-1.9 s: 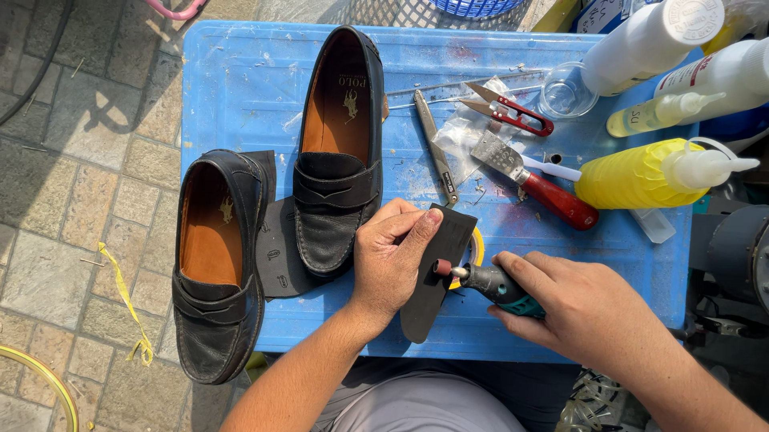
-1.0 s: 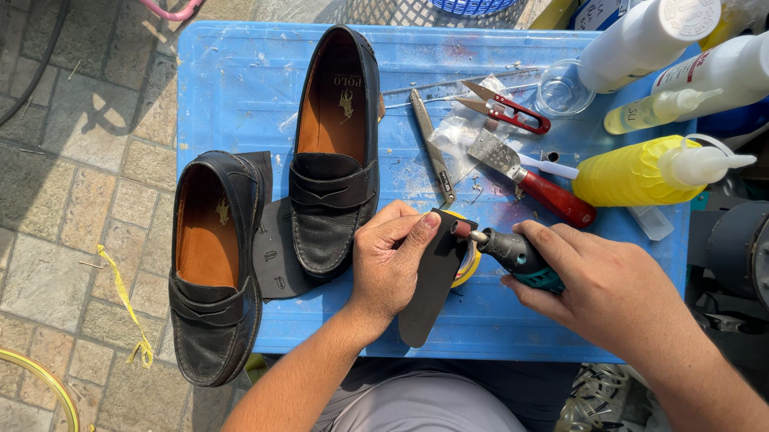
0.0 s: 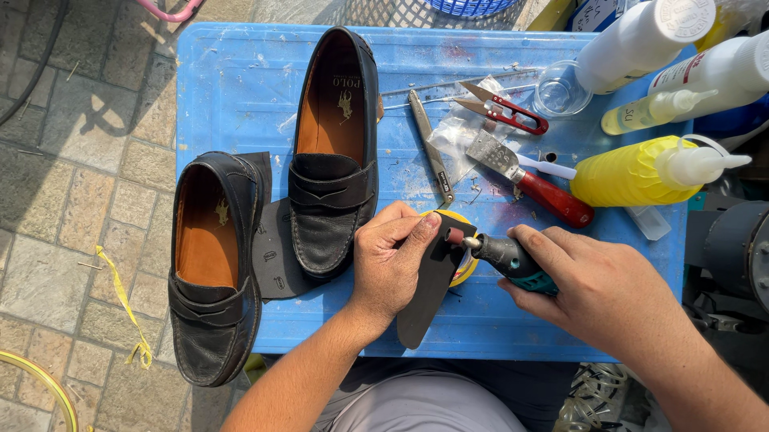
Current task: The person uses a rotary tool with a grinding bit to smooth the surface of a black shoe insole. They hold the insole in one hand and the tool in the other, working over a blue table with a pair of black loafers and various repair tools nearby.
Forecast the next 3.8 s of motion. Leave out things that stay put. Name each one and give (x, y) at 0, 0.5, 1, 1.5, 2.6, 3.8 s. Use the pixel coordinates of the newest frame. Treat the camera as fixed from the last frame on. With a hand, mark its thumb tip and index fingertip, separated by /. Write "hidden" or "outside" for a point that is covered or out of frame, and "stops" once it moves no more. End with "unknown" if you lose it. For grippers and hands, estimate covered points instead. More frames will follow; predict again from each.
teal and black rotary tool: (523, 265) (516, 270) (527, 264) (514, 279) (517, 287) (516, 292)
left hand: (437, 221)/(452, 228) (439, 221)/(452, 232) (431, 215)/(444, 226) (436, 218)/(449, 232) (435, 214)/(434, 220) (435, 215)/(434, 226)
right hand: (507, 293)/(514, 228) (501, 297)/(508, 233) (507, 293)/(519, 233) (504, 306)/(505, 248) (506, 313)/(507, 257) (505, 320)/(499, 261)

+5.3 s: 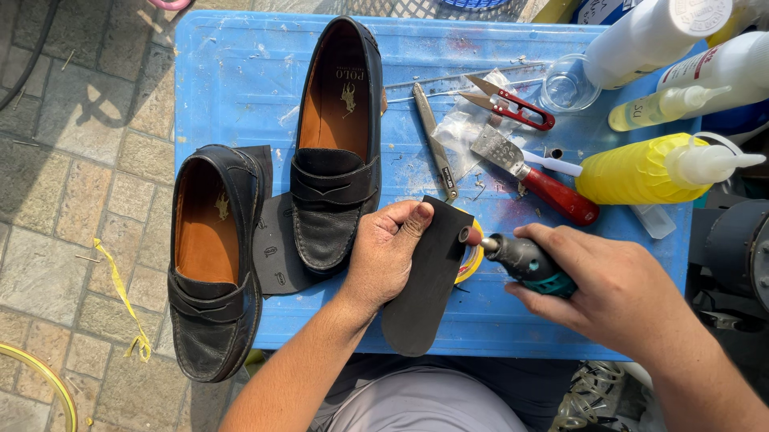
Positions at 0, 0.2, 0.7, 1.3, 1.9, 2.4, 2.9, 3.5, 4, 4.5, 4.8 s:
teal and black rotary tool: (533, 266) (512, 306) (522, 293) (519, 289) (523, 288) (515, 287) (506, 315) (524, 267) (533, 254) stops
right hand: (516, 296)/(520, 230) (502, 336)/(487, 270) (507, 322)/(501, 259) (500, 315)/(500, 252) (508, 319)/(506, 254) (502, 314)/(502, 248) (493, 346)/(484, 280) (501, 297)/(508, 233) (511, 284)/(528, 221) (508, 282)/(523, 221) (512, 289)/(527, 232)

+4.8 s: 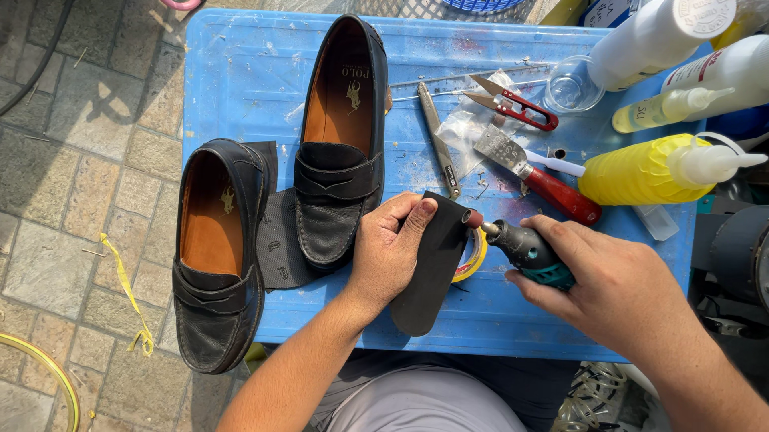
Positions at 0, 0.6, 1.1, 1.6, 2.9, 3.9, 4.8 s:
black shoe insole: (430, 264) (422, 273) (431, 266) (422, 273) (421, 274) (416, 274) (424, 279)
teal and black rotary tool: (535, 254) (576, 281) (544, 266) (554, 270) (528, 279) (520, 278) (539, 276)
left hand: (430, 204)/(443, 218) (422, 215)/(460, 212) (439, 217)/(442, 211) (424, 199)/(471, 218) (434, 210)/(447, 218) (426, 206)/(439, 216) (443, 219)/(453, 226)
right hand: (514, 289)/(529, 233) (548, 311)/(565, 249) (518, 293)/(530, 232) (531, 302)/(539, 237) (510, 310)/(513, 248) (498, 306)/(502, 248) (523, 308)/(521, 239)

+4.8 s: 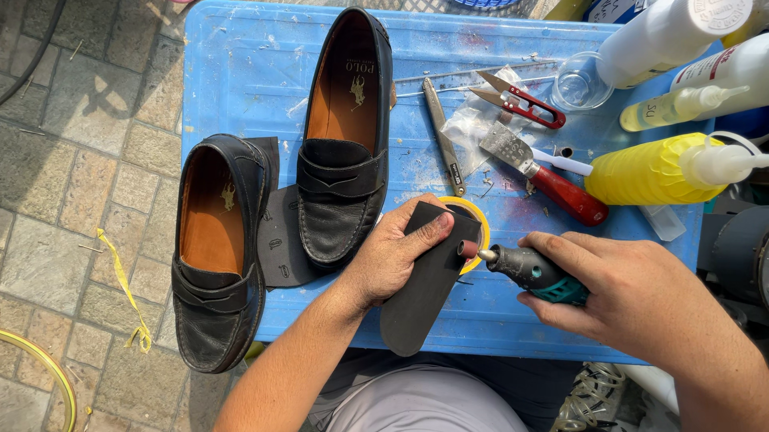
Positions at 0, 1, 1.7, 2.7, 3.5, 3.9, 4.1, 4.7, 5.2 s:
teal and black rotary tool: (543, 276) (526, 266) (518, 296) (514, 307) (521, 285) (554, 280) (584, 275) (566, 272) (547, 269)
left hand: (447, 217)/(456, 225) (429, 201)/(447, 214) (429, 193)/(442, 201) (430, 204)/(442, 208) (429, 209)/(438, 213) (428, 210)/(447, 200) (436, 219)/(455, 219) (435, 220)/(470, 217) (449, 227)/(445, 229)
right hand: (527, 308)/(524, 239) (509, 297)/(517, 239) (503, 326)/(501, 264) (500, 337)/(488, 272) (514, 312)/(512, 250) (530, 314)/(534, 249) (555, 305)/(571, 237) (538, 304)/(548, 240) (520, 295)/(533, 234)

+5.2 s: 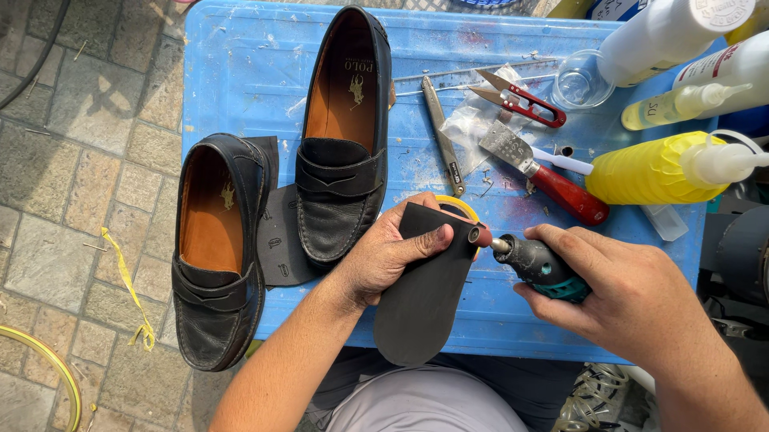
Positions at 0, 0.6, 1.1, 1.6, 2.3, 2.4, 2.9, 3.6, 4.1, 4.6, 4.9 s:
black shoe insole: (424, 283) (427, 282) (428, 281) (429, 279) (431, 280) (432, 281) (432, 280) (426, 267) (426, 252) (425, 249) (433, 244)
teal and black rotary tool: (547, 269) (545, 289) (559, 278) (543, 280) (542, 287) (549, 265) (533, 310) (581, 292) (593, 288) (601, 283) (598, 284)
left hand: (448, 226)/(445, 228) (456, 232)/(456, 224) (455, 234)/(452, 228) (451, 226)/(443, 227) (448, 218)/(442, 224) (449, 221)/(444, 227) (449, 220)/(446, 226) (430, 218)/(418, 222) (437, 225)/(436, 179) (435, 227)/(431, 184) (458, 205)/(475, 184)
right hand: (520, 295)/(534, 234) (536, 320)/(528, 256) (546, 304)/(546, 241) (532, 308)/(532, 241) (532, 317)/(517, 249) (540, 292)/(538, 231) (533, 342)/(509, 275) (558, 329)/(558, 268) (581, 327)/(562, 256) (615, 310)/(555, 243) (608, 314)/(553, 243)

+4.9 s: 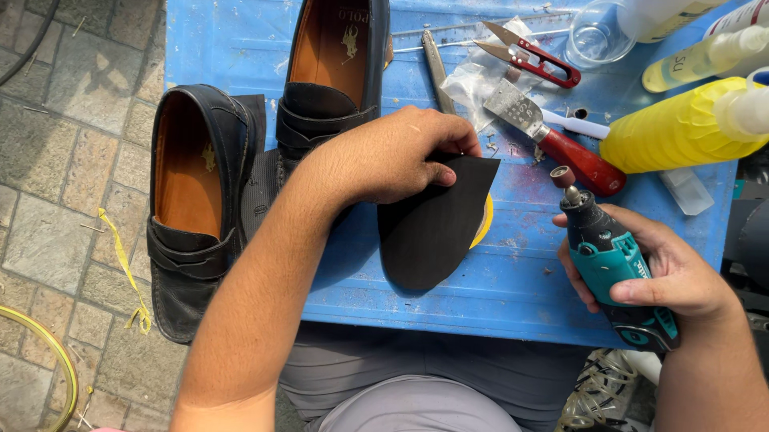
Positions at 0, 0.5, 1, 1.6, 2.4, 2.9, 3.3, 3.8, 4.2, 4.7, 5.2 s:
black shoe insole: (433, 221) (439, 230) (438, 236) (439, 236) (441, 239) (441, 235) (444, 232) stops
teal and black rotary tool: (610, 266) (585, 255) (563, 228) (564, 227) (559, 229) (550, 260) (542, 262) (545, 262) (540, 265) (531, 275) (521, 291)
left hand: (460, 179)/(479, 156) (457, 196)/(511, 152) (458, 191)/(516, 155) (457, 190)/(518, 152) (450, 184)/(512, 153) (459, 190)/(519, 146) (467, 203)/(521, 150) (479, 224)/(520, 153) (449, 182)/(519, 148) (453, 198)/(522, 170) (444, 188)/(519, 171)
right hand: (620, 298)/(562, 225) (570, 298)/(571, 225) (550, 264)/(549, 187) (551, 266)/(550, 187) (545, 268)/(545, 184) (534, 292)/(527, 215) (531, 290)/(524, 222) (532, 292)/(527, 221) (532, 296)/(527, 226) (532, 305)/(528, 239) (524, 325)/(512, 250)

